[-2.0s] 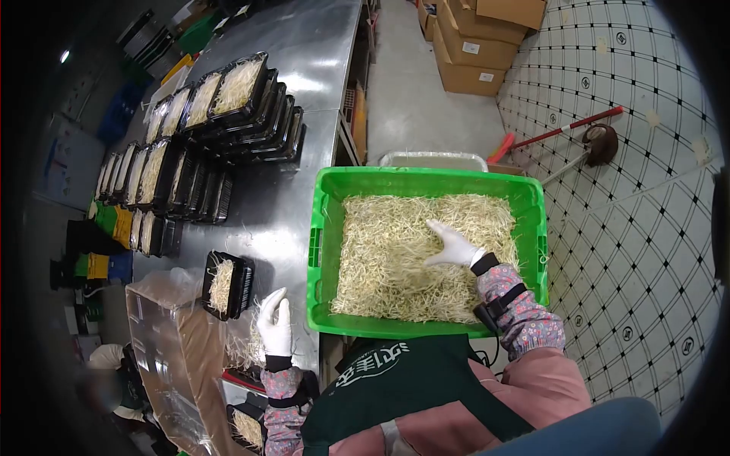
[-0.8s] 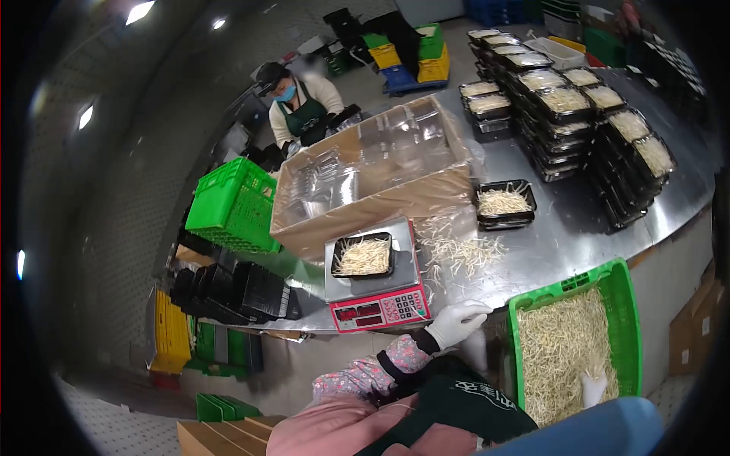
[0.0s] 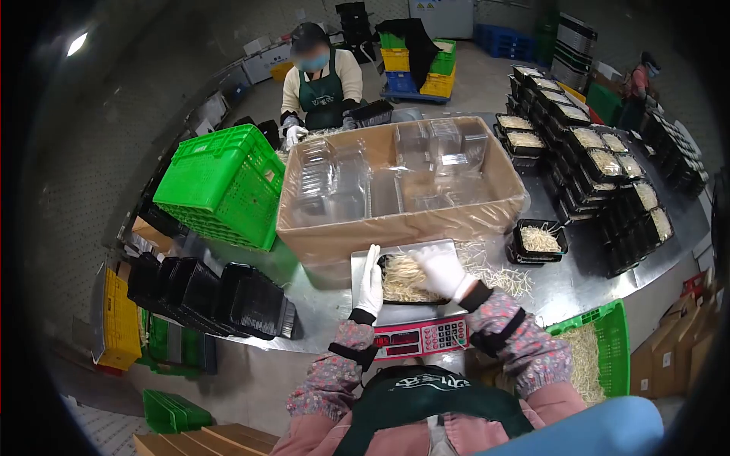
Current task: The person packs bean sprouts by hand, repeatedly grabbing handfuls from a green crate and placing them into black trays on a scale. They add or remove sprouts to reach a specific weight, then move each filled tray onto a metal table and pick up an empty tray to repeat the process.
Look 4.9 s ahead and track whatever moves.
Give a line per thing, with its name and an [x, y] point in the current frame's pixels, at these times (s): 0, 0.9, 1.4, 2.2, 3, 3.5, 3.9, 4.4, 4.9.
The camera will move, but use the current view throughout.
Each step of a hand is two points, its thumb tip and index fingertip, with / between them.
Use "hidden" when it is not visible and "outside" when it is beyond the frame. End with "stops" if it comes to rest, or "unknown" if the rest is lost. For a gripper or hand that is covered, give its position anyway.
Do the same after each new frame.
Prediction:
left hand: [378, 265]/[373, 247] [406, 278]/[403, 261] [385, 273]/[382, 255] [419, 273]/[413, 250] [404, 272]/[398, 253] [419, 282]/[395, 250] [434, 283]/[427, 255] [415, 287]/[389, 248] [437, 285]/[422, 260]
right hand: [418, 281]/[412, 253] [426, 284]/[421, 257] [511, 246]/[508, 243] [560, 215]/[560, 209] [425, 282]/[418, 257] [455, 271]/[451, 242] [455, 267]/[460, 266] [536, 242]/[542, 226] [418, 279]/[421, 252]

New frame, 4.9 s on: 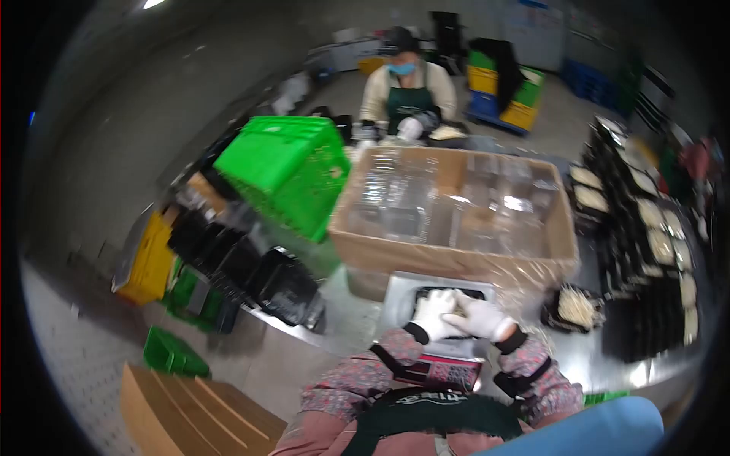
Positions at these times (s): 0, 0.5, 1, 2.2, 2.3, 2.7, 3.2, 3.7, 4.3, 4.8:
black plastic tray: [447, 311] [447, 311] [447, 311] [448, 313] [447, 314] [446, 315] [473, 318] [620, 330] [623, 316] [623, 316]
clear plastic lid: hidden [458, 209] [485, 218] [448, 310] [448, 310] [447, 312] [474, 315] [622, 328] [625, 314] [625, 315]
left hand: [462, 328]/[457, 299] [445, 337]/[439, 300] [438, 336]/[438, 318] [416, 287]/[418, 287] [420, 291]/[421, 291] [413, 307]/[412, 301] [439, 326]/[442, 308] [512, 327]/[518, 313] [476, 326]/[478, 317] [426, 311]/[418, 291]
right hand: [446, 318]/[458, 291] [440, 241]/[442, 230] [455, 242]/[458, 239] [479, 295]/[484, 293] [476, 294]/[475, 294] [475, 314]/[484, 317] [499, 344]/[504, 338] [622, 352]/[622, 349] [624, 330]/[618, 332] [594, 329]/[593, 324]

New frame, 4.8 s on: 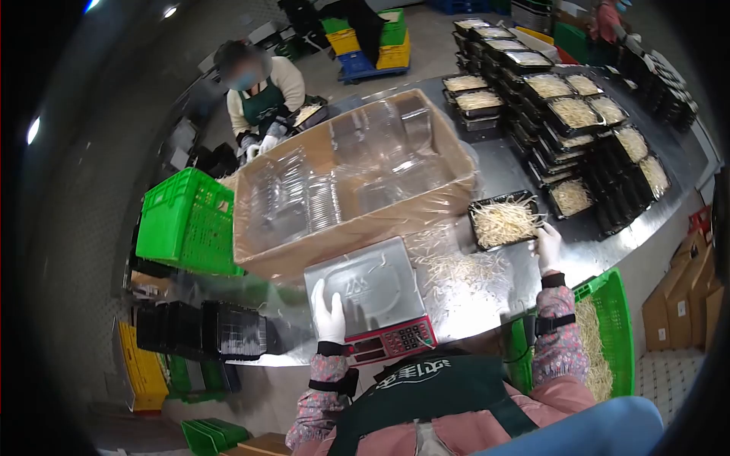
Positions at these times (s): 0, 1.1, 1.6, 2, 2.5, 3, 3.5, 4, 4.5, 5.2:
black plastic tray: [504, 221] [370, 286] [375, 276] stops
left hand: [337, 296]/[322, 281] [361, 299]/[348, 276] [363, 289]/[366, 263] [498, 337]/[515, 294] [565, 388]/[586, 368] [541, 418]/[570, 414] [564, 396]/[573, 397] [546, 360]/[578, 339] [569, 359]/[570, 334] [581, 345]/[595, 322]
right hand: [536, 230]/[533, 224] [383, 290]/[402, 259] [363, 299]/[372, 268] [576, 377]/[600, 363] [577, 411]/[592, 407] [549, 445]/[577, 419] [576, 428]/[581, 421] [570, 386]/[594, 370] [584, 373]/[596, 359] [591, 335]/[597, 335]

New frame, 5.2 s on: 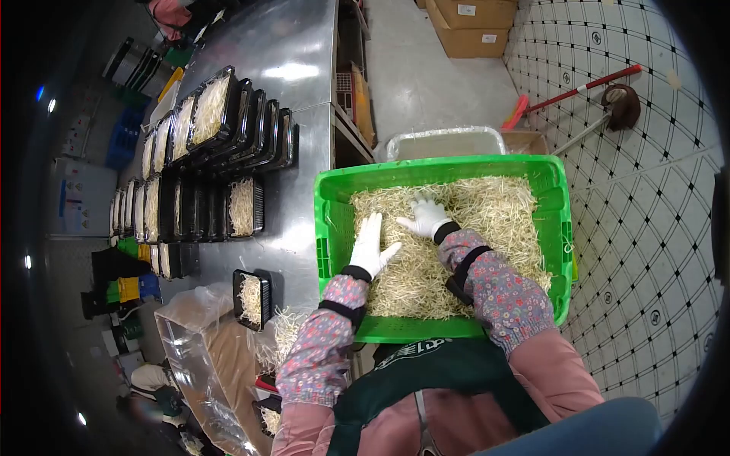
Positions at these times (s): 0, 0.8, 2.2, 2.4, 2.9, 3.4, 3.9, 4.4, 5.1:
black plastic tray: hidden hidden hidden hidden hidden hidden [397, 292] [407, 280] [348, 286]
handful of bean sprouts: hidden hidden hidden hidden hidden [447, 225] [407, 267] [399, 298] [344, 288]
left hand: [398, 248]/[378, 217] [385, 291]/[393, 266] [309, 370]/[301, 360] [288, 388]/[277, 381] outside outside [385, 339]/[394, 332] [393, 325]/[405, 317] [336, 331]/[340, 324]
right hand: [398, 221]/[410, 199] [447, 242]/[444, 221] [447, 228]/[441, 206] [450, 226]/[447, 204] [415, 260]/[416, 223] [430, 247]/[452, 217] [396, 325]/[384, 278] [419, 299]/[407, 281] [335, 288]/[316, 275]

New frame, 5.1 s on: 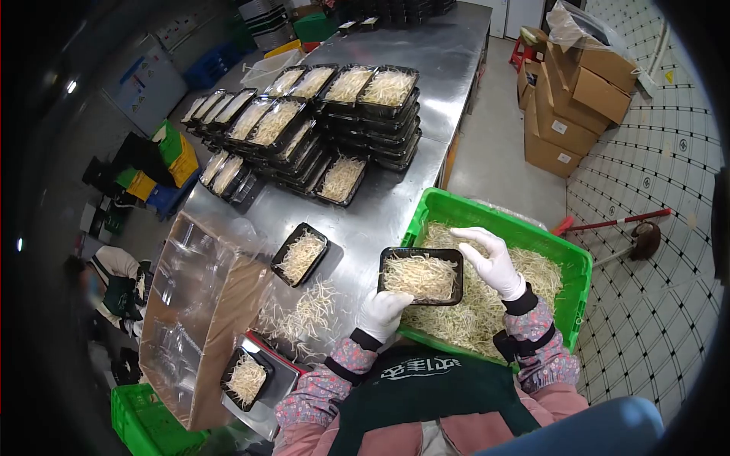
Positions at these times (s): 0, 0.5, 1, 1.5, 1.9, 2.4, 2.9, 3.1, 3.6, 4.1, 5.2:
black plastic tray: [421, 277] [438, 280] [362, 260] [294, 249] stops
handful of bean sprouts: [419, 277] [436, 278] [364, 261] [293, 246] stops
left hand: [400, 307]/[411, 299] [408, 307]/[415, 303] [349, 293]/[352, 285] [300, 275]/[287, 256] [436, 306]/[431, 261] [418, 330]/[430, 296] [455, 310]/[453, 284] [460, 295]/[443, 253] [468, 304]/[473, 277] [463, 293]/[467, 282] [523, 263]/[519, 245]
right hand: [462, 250]/[455, 234] [396, 270]/[398, 266] [515, 215]/[525, 198] [524, 260]/[527, 250] [466, 264]/[477, 245] [487, 347]/[474, 318] [464, 297]/[465, 276] [475, 289]/[481, 254] [515, 327]/[529, 299] [531, 340]/[530, 325] [537, 268]/[546, 267]

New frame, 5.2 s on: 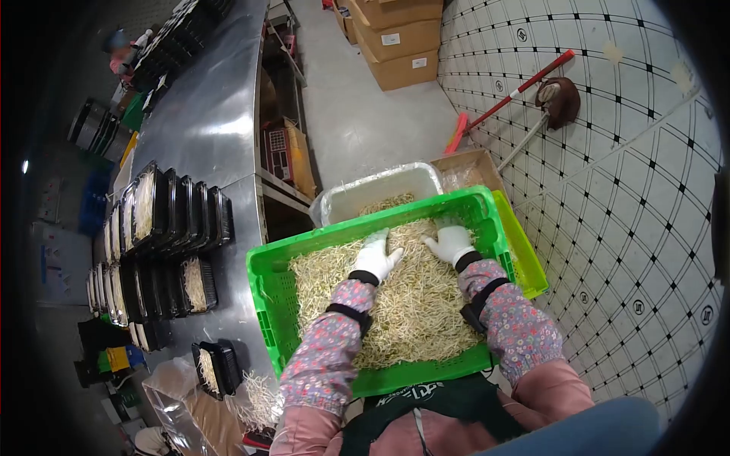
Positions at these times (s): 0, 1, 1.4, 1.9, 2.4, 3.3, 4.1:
left hand: [400, 249]/[385, 229] [380, 294]/[387, 277] [423, 316]/[419, 296] [421, 297]/[405, 274] [431, 365]/[425, 314] [390, 335]/[377, 291] [402, 333]/[399, 302]
right hand: [426, 237]/[439, 224] [441, 273]/[440, 264] [432, 301]/[436, 289] [421, 269]/[429, 253] [468, 345]/[445, 313] [430, 329]/[412, 271] [428, 300]/[413, 277]

